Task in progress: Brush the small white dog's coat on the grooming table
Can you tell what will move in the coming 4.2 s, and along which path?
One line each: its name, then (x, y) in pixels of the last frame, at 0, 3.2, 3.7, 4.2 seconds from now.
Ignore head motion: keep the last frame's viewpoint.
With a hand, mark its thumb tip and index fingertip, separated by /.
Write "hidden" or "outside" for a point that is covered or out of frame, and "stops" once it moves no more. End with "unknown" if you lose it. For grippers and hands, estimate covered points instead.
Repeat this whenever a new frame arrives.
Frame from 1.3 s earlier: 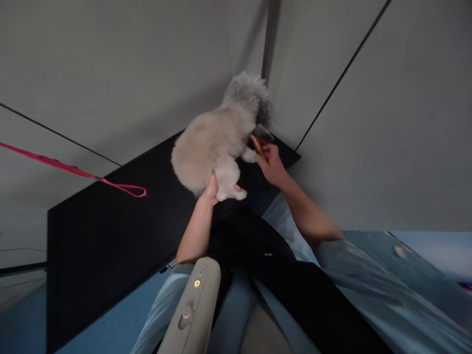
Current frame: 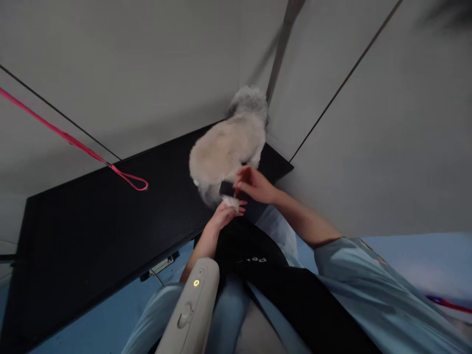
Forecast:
slicker brush with wooden handle: (233, 189) (252, 147) (247, 144) (231, 150)
small white dog: (230, 148) (207, 151) (200, 153) (200, 150)
left hand: (236, 204)/(239, 201) (236, 157)/(240, 156) (230, 161)/(237, 172) (229, 169)/(232, 172)
right hand: (235, 180)/(237, 173) (256, 136)/(257, 136) (246, 142)/(247, 138) (232, 148)/(233, 144)

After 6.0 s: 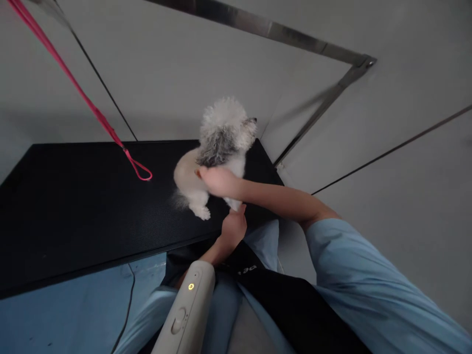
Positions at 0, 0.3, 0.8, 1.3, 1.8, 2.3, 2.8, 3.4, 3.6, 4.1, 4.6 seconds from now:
slicker brush with wooden handle: hidden (235, 173) (214, 199) (211, 202) (183, 189) (202, 173) (195, 181) (183, 185) (204, 178) (200, 182) (193, 198)
small white dog: (214, 160) (213, 161) (234, 166) (229, 168) (225, 167) (212, 157) (210, 158) (204, 155) (204, 157) stops
left hand: (239, 216)/(244, 207) (232, 219)/(237, 221) (230, 212)/(222, 197) (197, 169)/(189, 172) (187, 174)/(186, 170) (150, 180)/(153, 177) (159, 191)/(158, 188) (143, 205)/(146, 201) (144, 207)/(146, 203) (152, 217)/(149, 208) (158, 214)/(157, 208)

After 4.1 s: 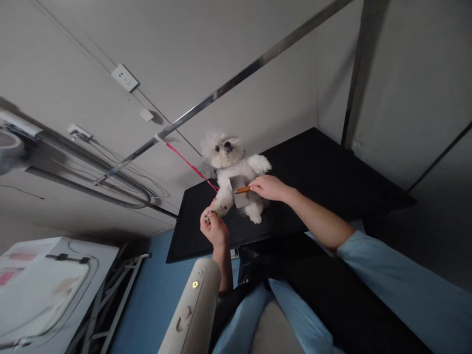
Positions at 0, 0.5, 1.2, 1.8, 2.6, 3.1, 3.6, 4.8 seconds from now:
slicker brush with wooden handle: (241, 191) (236, 202) (247, 195) (272, 194) (255, 193) (257, 205) (268, 211) (266, 212)
small white dog: (234, 174) (236, 175) (240, 178) (247, 180) (250, 177) (249, 185) (259, 188) (263, 188)
left hand: (210, 213)/(211, 210) (214, 212)/(217, 211) (220, 214)/(220, 208) (228, 196)/(227, 193) (249, 171)/(247, 172) (270, 167)/(262, 171) (286, 176)/(280, 176) (274, 173)/(274, 174)
right hand: (249, 193)/(246, 197) (249, 198)/(245, 201) (254, 191)/(253, 196) (272, 193)/(271, 197) (252, 207)/(255, 213) (254, 209)/(258, 214) (262, 214)/(265, 218) (261, 214)/(264, 218)

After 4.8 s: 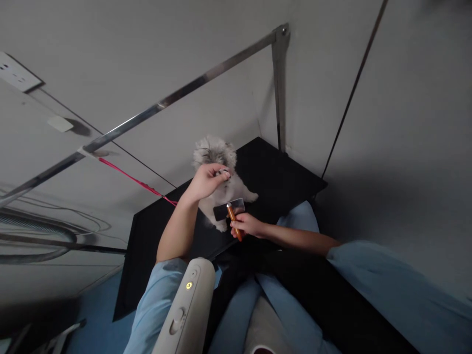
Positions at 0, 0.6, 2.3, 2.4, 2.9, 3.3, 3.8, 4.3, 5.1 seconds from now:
slicker brush with wooden handle: (231, 211) (251, 215) (247, 210) (248, 221) (251, 227) (239, 201) (230, 197) (249, 191) (251, 222)
small white dog: (223, 189) (216, 184) hidden (216, 183) (218, 181) (217, 182) (217, 182) (220, 185) (204, 198)
left hand: (231, 173)/(231, 174) (234, 234)/(237, 232) unknown
right hand: (226, 215)/(230, 218) (251, 226)/(252, 221) (244, 203)/(250, 205) (244, 204)/(250, 206) (248, 210)/(252, 211) (235, 206)/(239, 205) (228, 198)/(234, 197) (246, 184)/(245, 186) (247, 217)/(249, 215)

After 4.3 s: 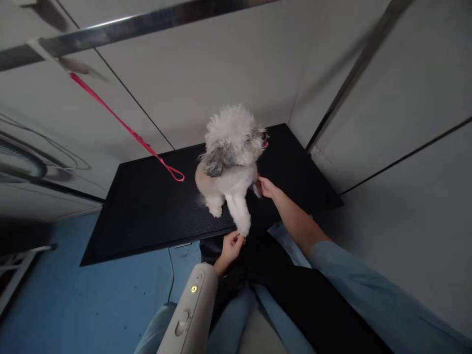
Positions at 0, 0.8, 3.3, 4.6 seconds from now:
slicker brush with wooden handle: (257, 185) (253, 222) (234, 201) (213, 198)
small white dog: (229, 167) (207, 178) (203, 167) (203, 174)
left hand: (244, 235)/(243, 241) (238, 201)/(246, 211) (220, 222)/(219, 214) (214, 240)/(214, 251)
right hand: (256, 175)/(255, 177) (250, 217)/(252, 213) (237, 193)/(241, 194) (212, 186)/(218, 183)

